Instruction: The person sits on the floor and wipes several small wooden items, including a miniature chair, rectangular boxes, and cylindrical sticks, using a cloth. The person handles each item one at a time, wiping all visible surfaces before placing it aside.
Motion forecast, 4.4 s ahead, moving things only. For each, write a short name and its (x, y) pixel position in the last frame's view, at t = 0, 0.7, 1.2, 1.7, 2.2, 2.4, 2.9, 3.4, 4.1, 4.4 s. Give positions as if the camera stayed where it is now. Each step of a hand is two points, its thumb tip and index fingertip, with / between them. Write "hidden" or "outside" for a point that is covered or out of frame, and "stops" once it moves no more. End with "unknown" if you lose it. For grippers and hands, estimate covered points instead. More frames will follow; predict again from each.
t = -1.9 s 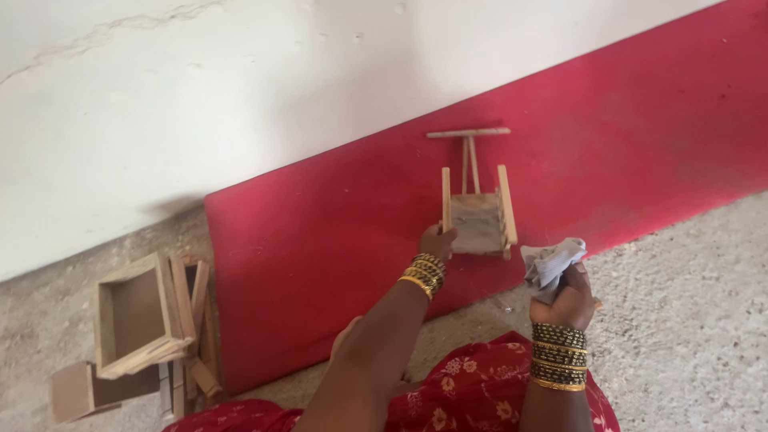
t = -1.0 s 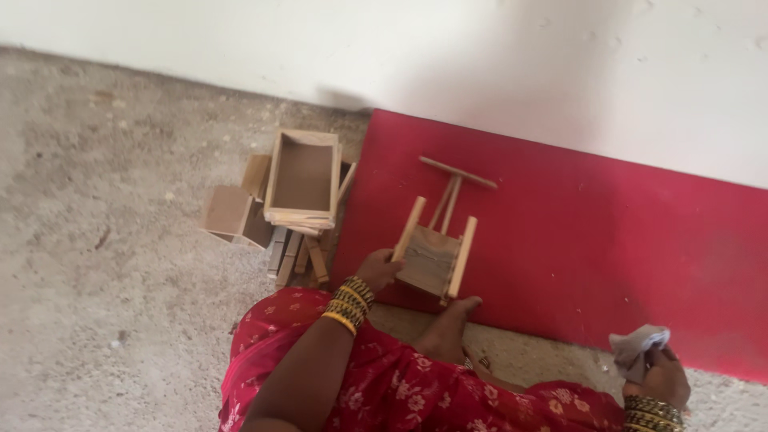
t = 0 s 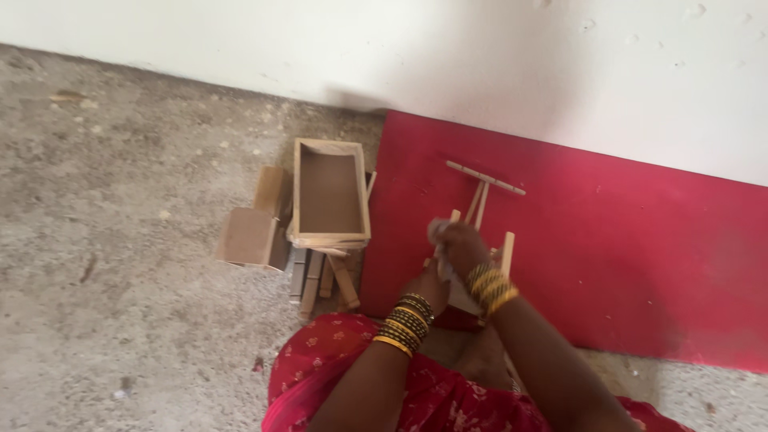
miniature wooden cart: (475, 259) (465, 268) (470, 267) (470, 264) (462, 270) (455, 270) (509, 239) (613, 276) (635, 291) (635, 291)
grey cloth: (439, 232) (492, 236) (472, 297) (448, 270) (485, 336) (553, 337) (474, 325) (489, 314) (510, 298) (521, 290)
left hand: (449, 282)/(433, 256) (435, 283)/(418, 258) (437, 283)/(419, 276) (435, 269)/(425, 267) (430, 269)/(416, 257) (418, 259)/(406, 262) (448, 229)/(436, 232) (560, 254)/(539, 246) (570, 272)/(540, 245) (461, 302)/(450, 285)
right hand: (437, 233)/(432, 236) (483, 240)/(490, 226) (472, 301)/(471, 295) (435, 286)/(446, 280) (490, 343)/(489, 341) (558, 338)/(563, 331) (480, 336)/(480, 330) (474, 334)/(469, 330) (472, 329)/(472, 327) (520, 299)/(520, 297)

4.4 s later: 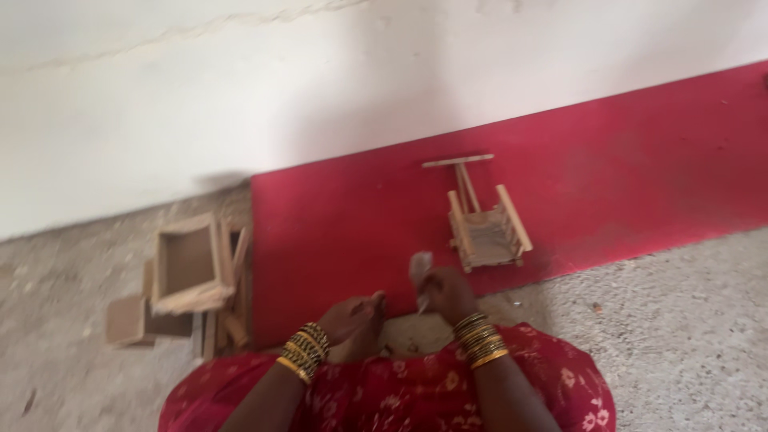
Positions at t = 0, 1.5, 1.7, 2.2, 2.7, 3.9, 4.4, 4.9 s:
grey cloth: (420, 274) (414, 267) (447, 274) (442, 278) (454, 288) (376, 276) (445, 282) (405, 246)
rectangular wooden tray: (190, 260) (190, 260) (190, 260) (190, 260) (194, 257) (360, 274) (364, 279) (375, 286)
left hand: (375, 306)/(373, 295) (410, 394)/(406, 385) (444, 336)/(441, 316) (410, 345)/(398, 344) (267, 265)/(247, 261) (352, 284)/(355, 310) (333, 273)/(332, 299) (365, 289)/(357, 278)
right hand: (422, 282)/(423, 280) (411, 253)/(414, 243) (444, 270)/(449, 259) (449, 270)/(453, 258) (461, 279)/(462, 271) (378, 287)/(380, 284) (437, 255)/(432, 247) (411, 273)/(406, 260)

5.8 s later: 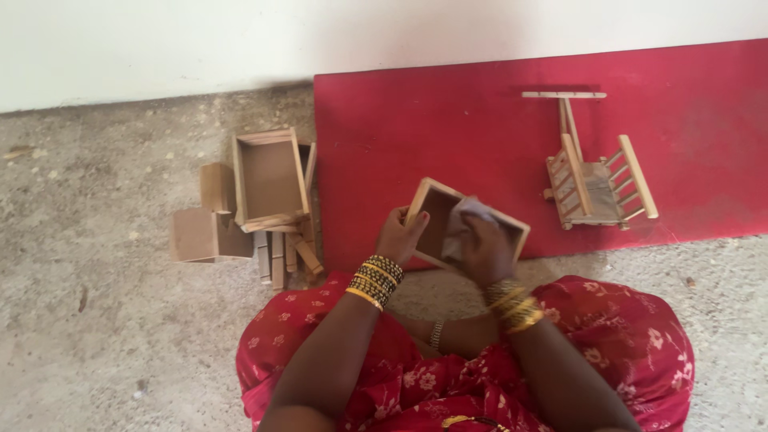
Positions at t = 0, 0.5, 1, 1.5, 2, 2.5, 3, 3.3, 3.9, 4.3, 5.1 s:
grey cloth: (463, 226) (472, 249) (504, 245) (534, 240) (562, 236) (521, 228) (472, 219) (468, 219) (462, 208) (504, 257) (451, 210)
rectangular wooden tray: (466, 228) (442, 216) (467, 191) (530, 184) (552, 155) stops
rectangular wooden tray: (270, 179) (270, 179) (270, 179) (270, 179) (270, 179) (271, 175) (421, 210) (452, 240) (461, 232) (465, 235) (441, 227)
left hand: (426, 215)/(414, 213) (415, 218)/(395, 216) (447, 233)/(429, 223) (430, 238)/(430, 233) (411, 213)/(393, 196) (314, 189)/(308, 195) (369, 201)/(383, 209) (405, 220)/(418, 230) (430, 234)/(433, 258) (397, 211)/(406, 229) (436, 228)/(427, 200)
right hand: (463, 227)/(465, 217) (462, 230)/(460, 224) (456, 239)/(458, 237) (536, 236)/(543, 235) (556, 194)/(555, 184) (486, 243)/(480, 207) (478, 212)/(470, 207) (450, 227)/(457, 204) (462, 220)/(453, 208) (502, 195)/(487, 187) (431, 234)/(429, 219)

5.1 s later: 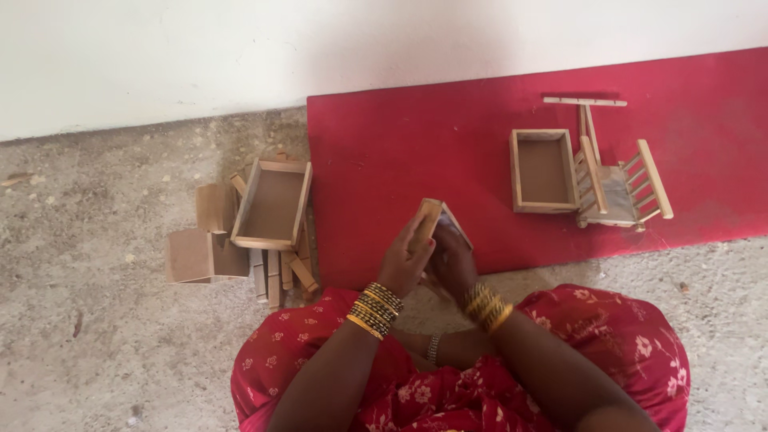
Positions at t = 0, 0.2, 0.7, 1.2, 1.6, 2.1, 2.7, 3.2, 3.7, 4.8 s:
grey cloth: (445, 223) (445, 239) (467, 280) (547, 226) (601, 189) (537, 212) (433, 232) (413, 253) (481, 240) hidden
rectangular wooden tray: (434, 240) (434, 240) (448, 239) (547, 153) (546, 162) (530, 166) stops
rectangular wooden tray: (272, 204) (272, 204) (272, 204) (272, 204) (275, 203) (316, 183) (448, 253) (443, 238) (462, 268) (459, 208)
left hand: (431, 242)/(421, 214) (429, 237)/(421, 210) (446, 246)/(435, 224) (419, 240)/(387, 201) (330, 221)/(302, 200) (325, 197)/(324, 207) (383, 247)/(398, 249) (391, 248)/(414, 251) (383, 245)/(413, 264) (435, 250)/(413, 218)
right hand: (426, 248)/(424, 233) (440, 252)/(437, 245) (451, 235)/(445, 242) (528, 201)/(517, 201) (567, 192)/(564, 181) (532, 206)/(542, 191) (412, 276)/(411, 255) (398, 289)/(394, 275) (488, 227)/(471, 230) (461, 250)/(462, 245)

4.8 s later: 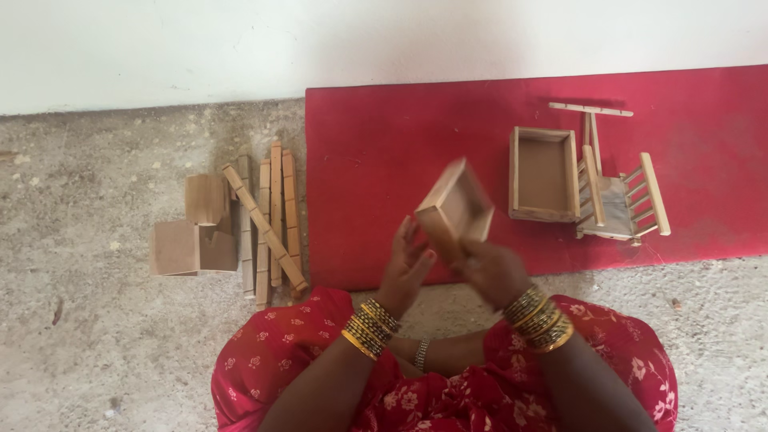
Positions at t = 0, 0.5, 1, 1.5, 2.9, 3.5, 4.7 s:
rectangular wooden tray: (455, 212) (562, 157) (553, 155) stops
grooved wooden stick: (263, 226) (263, 226) (260, 216) (272, 188) (381, 253) (376, 245) (501, 179)
left hand: (429, 253)/(409, 219) (396, 227)/(388, 216) (295, 248)/(279, 258) (289, 202)/(277, 199) (324, 213)/(328, 206) (334, 214)/(343, 200) (347, 200)/(347, 195)
right hand: (455, 254)/(456, 249) (573, 192)/(570, 191) (457, 266)/(460, 232) (461, 261)/(463, 237) (492, 222)/(458, 235) (405, 251)/(408, 246) (507, 220)/(505, 207)

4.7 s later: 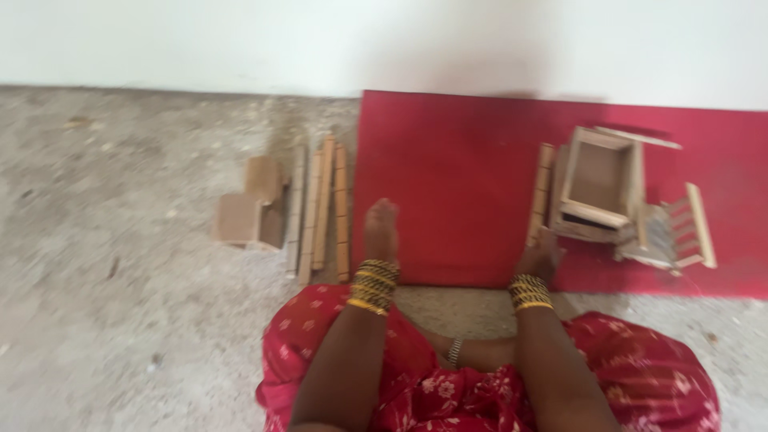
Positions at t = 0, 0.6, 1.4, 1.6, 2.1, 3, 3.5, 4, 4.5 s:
grey cloth: hidden (506, 246) (476, 246) (475, 247) (477, 231) (463, 246) (502, 226) (479, 254) (476, 251)
grooved wooden stick: (341, 211) (341, 205) (347, 191) (356, 182) (415, 224) (419, 203) (519, 201) (528, 209) (528, 209)
left hand: (387, 198)/(387, 194) (361, 233)/(336, 233) (341, 207)/(328, 210) (331, 185)/(316, 179) (369, 196)/(364, 203) (376, 201)/(360, 184) (390, 215)/(357, 194) (364, 224)/(325, 220) (342, 228)/(308, 240)
right hand: (540, 237)/(538, 225) (509, 228)/(499, 228) (477, 249)/(465, 235) (481, 254)/(465, 236) (478, 231)/(479, 217) (450, 248)/(462, 236) (501, 234)/(498, 223) (479, 245)/(484, 238) (474, 258)/(476, 242)

